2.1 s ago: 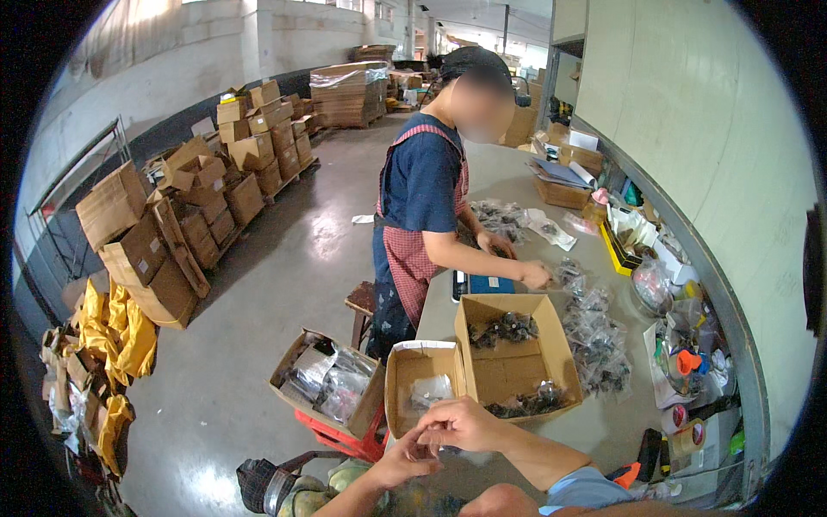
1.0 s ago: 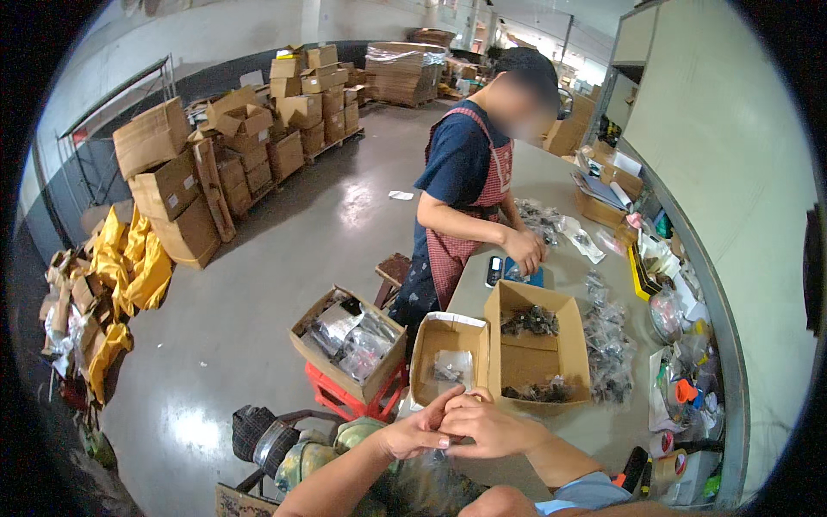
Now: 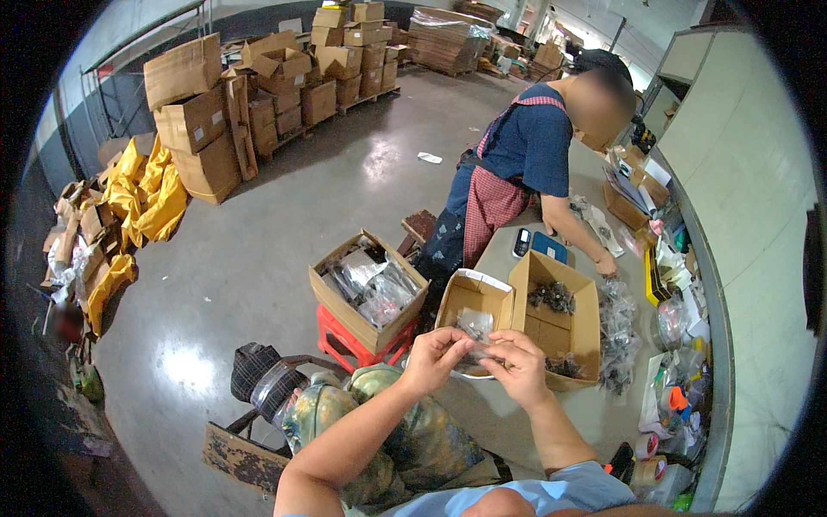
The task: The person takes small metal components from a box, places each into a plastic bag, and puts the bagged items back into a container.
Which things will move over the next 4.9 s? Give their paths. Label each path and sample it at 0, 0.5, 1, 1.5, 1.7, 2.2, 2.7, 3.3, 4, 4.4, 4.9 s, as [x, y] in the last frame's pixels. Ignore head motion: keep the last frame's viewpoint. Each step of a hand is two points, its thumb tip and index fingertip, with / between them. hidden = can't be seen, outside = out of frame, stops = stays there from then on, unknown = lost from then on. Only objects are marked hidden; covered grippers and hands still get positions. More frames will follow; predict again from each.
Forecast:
clear zip bag: [476, 355] [465, 353] [471, 353] [480, 358] [567, 354] hidden hidden hidden hidden hidden hidden
clear zip bag: hidden hidden hidden hidden hidden [467, 329] [470, 348] [474, 344] [476, 351] [469, 364] [469, 359]
left hand: [467, 344]/[468, 346] [461, 333]/[464, 339] [467, 341]/[466, 345] [456, 337]/[458, 343] [449, 327]/[451, 325] [439, 322]/[439, 317] [462, 344]/[455, 345] [470, 344]/[464, 348] [468, 352]/[465, 341] [468, 375]/[473, 345] [474, 374]/[469, 349]
right hand: [484, 363]/[489, 352] [473, 363]/[478, 354] [476, 354]/[482, 347] [503, 363]/[508, 362] [590, 336]/[590, 340] [462, 357]/[464, 354] [472, 353]/[473, 353] [486, 351]/[490, 331] [476, 361]/[476, 346] [478, 388]/[474, 373] [561, 343]/[561, 344]

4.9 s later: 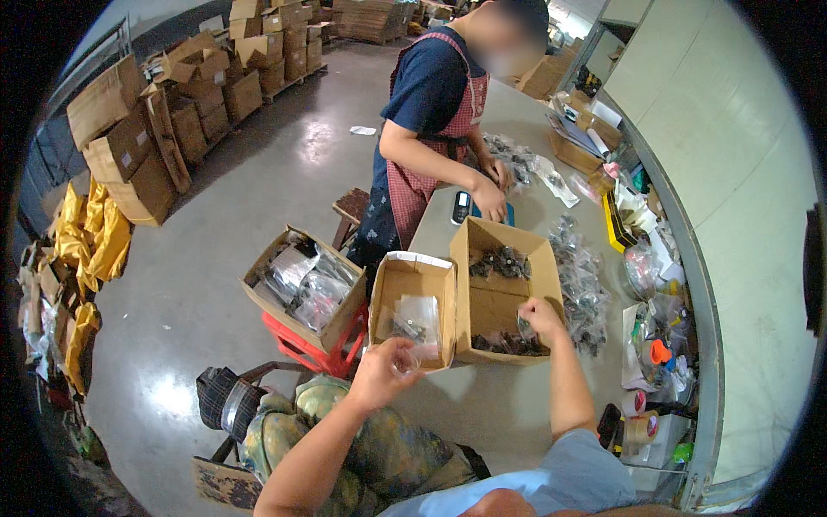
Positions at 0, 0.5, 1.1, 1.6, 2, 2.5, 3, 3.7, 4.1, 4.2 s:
clear zip bag: [411, 358] [411, 354] [413, 356] [412, 355] [413, 356] [407, 385] [407, 385] [414, 360] [416, 357] [421, 359]
handful of small dark metal parts: [526, 326] [515, 309] [499, 286] [434, 329] [442, 344] [407, 374] [405, 401] [411, 377] [415, 363] [413, 364]
left hand: [419, 374]/[409, 346] [422, 368]/[411, 341] [428, 370]/[414, 341] [433, 374]/[422, 346] [433, 374]/[428, 343] [430, 390]/[437, 346] [424, 373]/[428, 334] [410, 349]/[405, 349] [401, 346]/[397, 347] [402, 346]/[399, 346]
right hand: [522, 311]/[522, 312] [479, 273]/[482, 273] [499, 280]/[497, 273] [436, 336]/[442, 326] [430, 355]/[420, 334] [421, 371]/[413, 362] [423, 380]/[414, 371] [419, 358]/[425, 348] [439, 362]/[442, 356] [448, 360]/[453, 356]

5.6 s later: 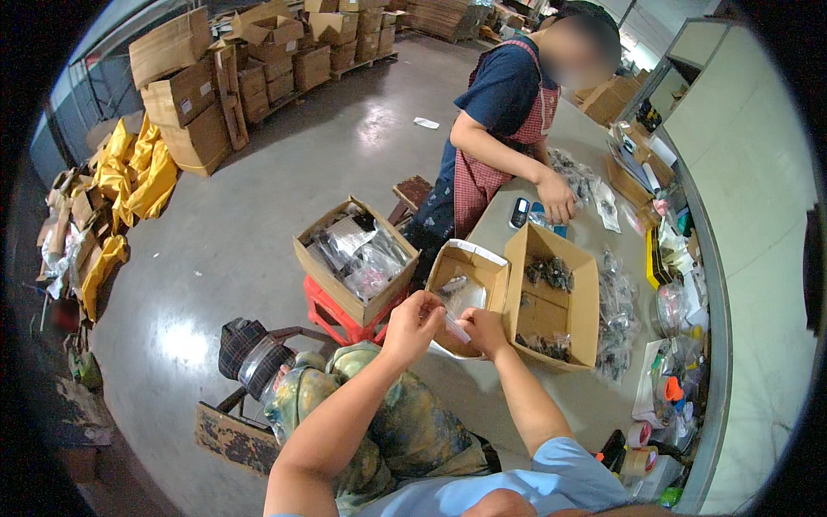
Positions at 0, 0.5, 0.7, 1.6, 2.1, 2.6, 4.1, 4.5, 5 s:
clear zip bag: [456, 326] [454, 325] [456, 328] [463, 324] [463, 336] [456, 337] [457, 339] [448, 358] [448, 377]
handful of small dark metal parts: hidden hidden hidden hidden hidden hidden [475, 321] [469, 335] [452, 373]
left hand: [443, 310]/[438, 304] [440, 322]/[437, 315] [443, 316]/[440, 306] [454, 329]/[447, 322] [454, 337]/[462, 305] [460, 346]/[455, 319] [471, 371]/[475, 346] [464, 373]/[479, 349] [464, 375]/[486, 342]
right hand: [459, 321]/[463, 324] [453, 317]/[459, 316] [456, 321]/[460, 320] [472, 330]/[474, 320] [453, 371]/[454, 348] [531, 336]/[532, 335] [473, 331]/[467, 307] [481, 344]/[477, 325] [471, 353]/[461, 347]

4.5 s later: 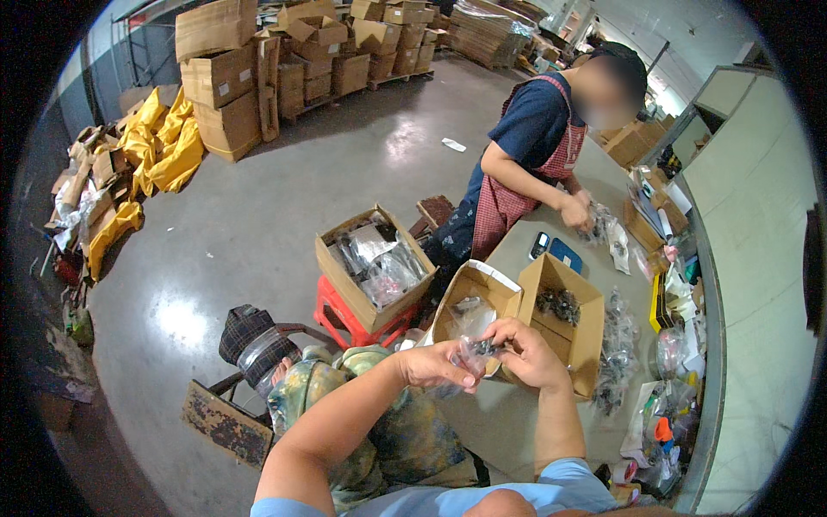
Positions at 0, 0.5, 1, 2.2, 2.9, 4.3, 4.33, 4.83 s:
clear zip bag: [459, 368] [456, 387] [455, 388] [482, 351] hidden hidden hidden hidden
clear zip bag: hidden hidden hidden hidden [467, 329] [466, 342] [468, 342] [454, 345]
handful of small dark metal parts: [482, 349] [460, 383] [454, 393] [476, 355] hidden hidden hidden hidden
left hand: [472, 384]/[488, 364] [472, 386]/[495, 358] [483, 373]/[498, 332] [469, 332]/[470, 336] [453, 316]/[449, 302] [458, 330]/[458, 328] [458, 330]/[458, 328] [460, 354]/[461, 334]
right hand: [491, 359]/[491, 340] [482, 366]/[473, 359] [476, 377]/[478, 370] [509, 357]/[514, 357] [464, 348]/[469, 339] [475, 347]/[481, 327] [476, 346]/[482, 328] [465, 363]/[468, 344]

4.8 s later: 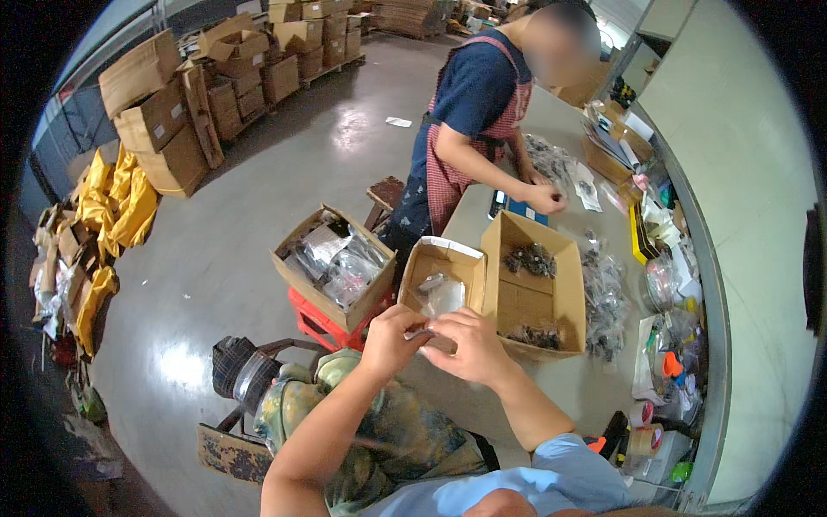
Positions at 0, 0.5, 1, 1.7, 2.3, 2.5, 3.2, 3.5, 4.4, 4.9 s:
clear zip bag: [419, 333] [432, 338] [431, 334] [439, 336] [435, 357] [433, 370] [422, 375] [437, 333] stops
handful of small dark metal parts: hidden hidden [531, 290] [464, 317] [434, 349] [442, 353] [421, 378] [423, 371] [430, 352] [431, 348]
left hand: [429, 340]/[425, 320] [442, 350]/[435, 318] [445, 352]/[437, 317] [454, 358]/[453, 328] [453, 379]/[462, 348] [450, 386]/[466, 356] [428, 372]/[457, 310] [435, 330]/[437, 301] [431, 324]/[431, 328] [422, 323]/[423, 328]
right hand: [431, 352]/[432, 331] [529, 311]/[526, 303] [529, 281]/[535, 281] [483, 316]/[463, 304] [420, 340]/[423, 314] [429, 348]/[428, 323] [445, 371]/[437, 358] [449, 341]/[450, 334] [445, 339]/[447, 328] [459, 347]/[463, 341]

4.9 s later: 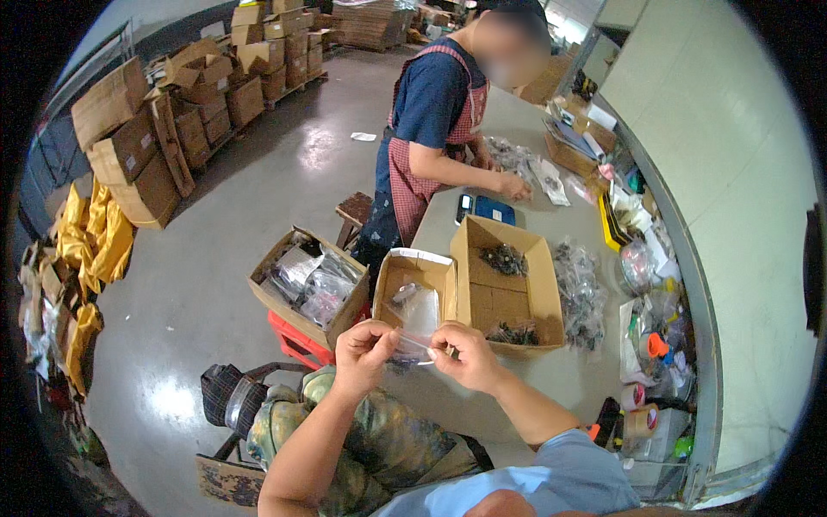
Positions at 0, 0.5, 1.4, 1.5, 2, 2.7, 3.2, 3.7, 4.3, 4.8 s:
clear zip bag: [411, 348] [583, 282] hidden hidden hidden hidden hidden hidden hidden hidden
clear zip bag: hidden [424, 320] [423, 318] [419, 324] [405, 331] [409, 336] [411, 347] [418, 349] [410, 342] [420, 351]
handful of small dark metal parts: [406, 357] [583, 282] hidden hidden hidden hidden hidden hidden hidden hidden
handful of small dark metal parts: hidden hidden hidden hidden hidden hidden hidden [505, 333] [511, 263] [490, 290]
left hand: [395, 334]/[396, 339] [390, 325]/[391, 316] [383, 310]/[384, 305] [383, 312]/[385, 310] [407, 332]/[403, 330] [413, 327]/[404, 325] [420, 356]/[415, 328] [426, 366]/[417, 340] [420, 358]/[408, 333] [436, 373]/[429, 341]
right hand: [433, 354]/[436, 347] [581, 293]/[583, 300] [427, 338]/[429, 334] [427, 339]/[429, 334] [418, 322]/[417, 331] [435, 326]/[434, 327] [421, 381]/[420, 360] [505, 332]/[511, 327] [516, 280]/[514, 267] [498, 282]/[501, 279]

